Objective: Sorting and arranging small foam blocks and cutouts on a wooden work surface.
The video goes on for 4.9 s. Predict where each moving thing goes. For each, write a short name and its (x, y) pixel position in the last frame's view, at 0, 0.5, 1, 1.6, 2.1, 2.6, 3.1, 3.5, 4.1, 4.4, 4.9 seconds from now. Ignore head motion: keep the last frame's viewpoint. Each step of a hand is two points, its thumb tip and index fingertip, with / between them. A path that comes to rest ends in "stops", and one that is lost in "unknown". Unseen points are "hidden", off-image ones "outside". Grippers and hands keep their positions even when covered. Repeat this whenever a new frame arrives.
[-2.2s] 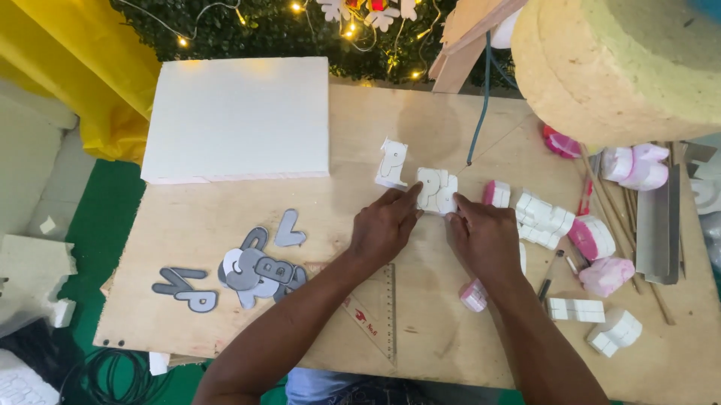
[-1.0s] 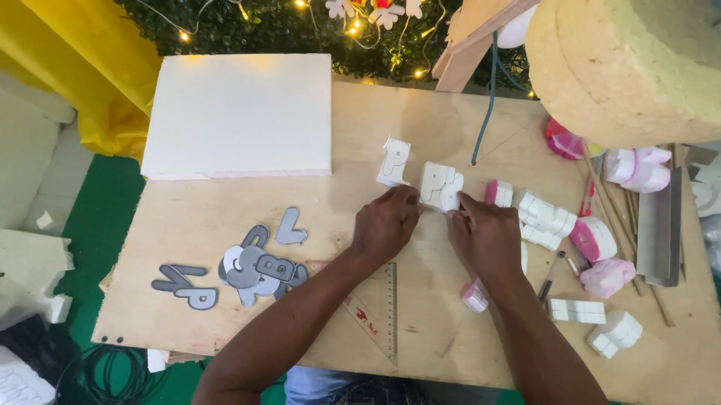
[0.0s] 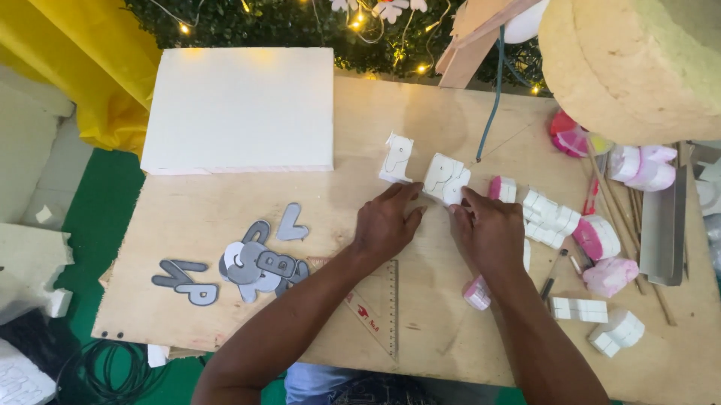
white foam block with traced letter P: (439, 177) (441, 173) (443, 169) (443, 168) (444, 167) (445, 165) (449, 168) (449, 166) (391, 141) (371, 170) (367, 167)
white foam letter P cutout: (456, 186) (458, 183) (459, 180) (459, 179) (460, 179) (462, 175) (471, 173) (473, 170) (470, 171) (470, 171) (478, 182)
left hand: (416, 209)/(420, 187) (418, 209)/(423, 187) (418, 209)/(425, 187) (420, 214)/(425, 184) (423, 218)/(426, 181) (426, 221)/(426, 177) (424, 183)/(439, 158) (433, 187)/(451, 152) (385, 169)/(394, 124) (355, 193)/(367, 162) (398, 216)/(401, 191)
right hand: (456, 203)/(462, 190) (454, 201)/(461, 189) (454, 196)/(463, 185) (454, 194)/(462, 184) (455, 194)/(465, 184) (459, 194)/(469, 184) (483, 192)/(486, 177) (476, 199)/(477, 180) (476, 199)/(475, 181) (478, 198)/(476, 182) (487, 204)/(487, 193)

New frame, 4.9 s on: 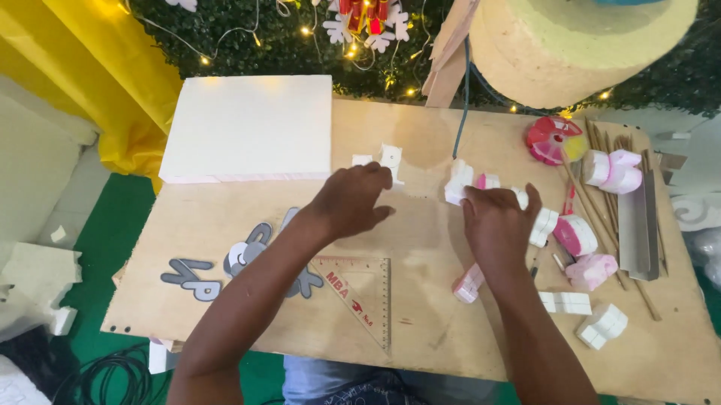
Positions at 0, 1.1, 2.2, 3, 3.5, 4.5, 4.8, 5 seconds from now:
white foam letter P cutout: (458, 182) (406, 223) (411, 230) (407, 228) (405, 232) (417, 226) (423, 220) (427, 217)
left hand: (385, 209)/(387, 187) (391, 226)/(394, 204) (404, 242)/(400, 224) (401, 239)/(400, 204) (399, 241)/(406, 214) stops
right hand: (467, 201)/(467, 192) (445, 239)/(439, 216) (424, 242)/(424, 212) (414, 248)/(418, 217) (424, 238)/(411, 219) (426, 233)/(420, 215) (432, 228)/(429, 212) (435, 225)/(436, 208)

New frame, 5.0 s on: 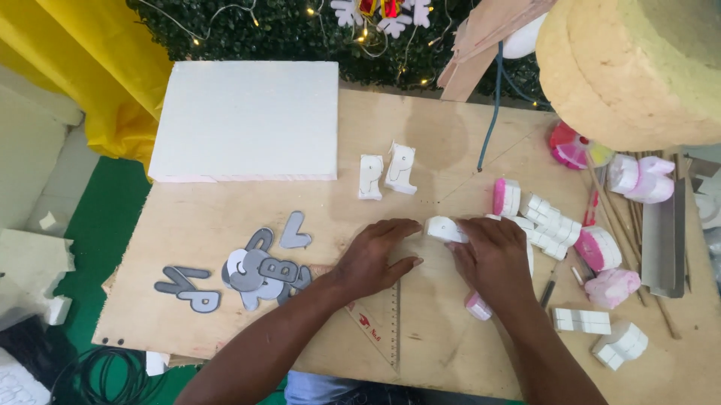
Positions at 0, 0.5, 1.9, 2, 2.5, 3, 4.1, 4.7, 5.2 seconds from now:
white foam letter P cutout: (446, 231) (446, 234) (436, 214) (435, 213) (436, 212) (436, 210) stops
left hand: (415, 258)/(422, 227) (418, 260)/(425, 225) (423, 231)/(434, 212) (423, 230)/(434, 211) (423, 227)/(435, 209) (422, 226)/(435, 206) stops
right hand: (456, 241)/(456, 221) (459, 252)/(459, 229) (441, 271)/(431, 229) (440, 270)/(431, 226) (440, 267)/(431, 227) stops

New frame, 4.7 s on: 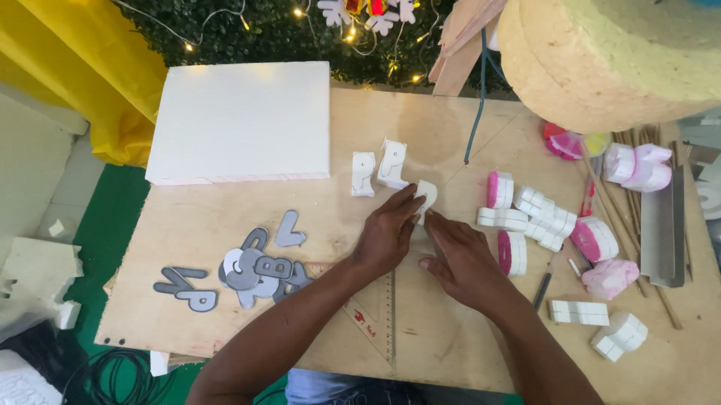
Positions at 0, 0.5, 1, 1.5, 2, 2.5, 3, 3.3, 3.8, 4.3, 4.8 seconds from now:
white foam letter P cutout: (426, 199) (425, 197) (425, 197) (426, 196) (425, 194) (424, 194) (422, 201) (413, 212) (412, 223) (419, 235) (423, 240)
left hand: (413, 216)/(424, 195) (415, 215)/(424, 195) (415, 213)/(425, 194) (417, 213)/(425, 194) (417, 212)/(425, 194) (419, 212)/(425, 193) (418, 217)/(420, 198) (408, 231)/(408, 213) (403, 230)/(401, 210) (407, 234)/(418, 220) (412, 240)/(421, 224)
right hand: (426, 258)/(422, 220) (425, 258)/(422, 219) (426, 257)/(423, 216) (425, 255)/(423, 215) (425, 253)/(425, 214) (428, 251)/(426, 212) (433, 252)/(421, 219) (429, 263)/(414, 232) (446, 257)/(436, 250) (449, 243)/(446, 221) (442, 247)/(442, 224)

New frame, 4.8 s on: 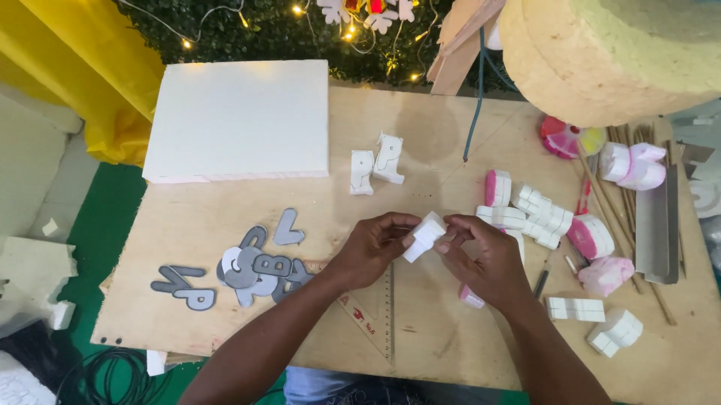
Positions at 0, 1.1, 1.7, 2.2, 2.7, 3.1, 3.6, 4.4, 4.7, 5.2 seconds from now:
white foam letter P cutout: (424, 237) (423, 237) (421, 236) (424, 229) (434, 221) (438, 220) (442, 215) (441, 212) stops
left hand: (413, 238)/(421, 222) (407, 236)/(420, 222) (409, 242)/(418, 216) (409, 239)/(407, 213) (412, 249)/(421, 227) (416, 255)/(429, 227) (420, 254)/(436, 222) (424, 251)/(435, 221) stops
right hand: (442, 244)/(443, 221) (460, 231)/(445, 226) (443, 250)/(438, 221) (451, 239)/(446, 222) (428, 245)/(446, 206) (436, 245)/(445, 207) (441, 239)/(447, 203) (441, 236)/(447, 198) (444, 234)/(449, 196) (445, 231)/(445, 197)

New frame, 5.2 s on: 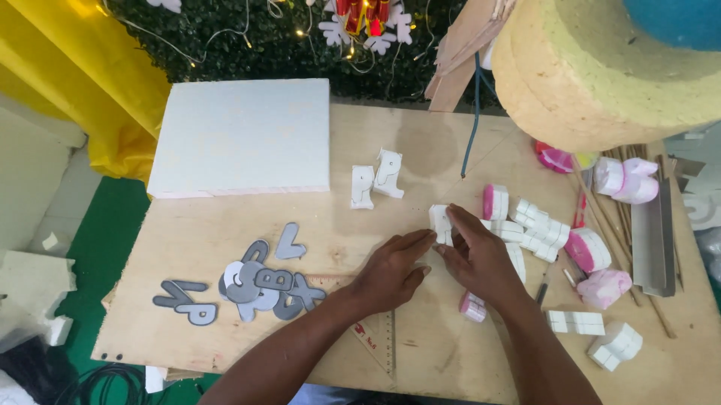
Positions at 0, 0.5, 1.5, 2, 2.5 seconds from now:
white foam letter P cutout: (440, 224) (441, 224) (443, 232) (434, 254) (430, 256)
left hand: (426, 264)/(438, 233) (424, 264)/(437, 231) (424, 263)/(433, 236) (408, 261)/(414, 229) (407, 254)/(412, 235)
right hand: (444, 245)/(444, 212) (442, 243)/(444, 209) (438, 253)/(457, 219) (450, 258)/(452, 248) (432, 282)/(434, 245)

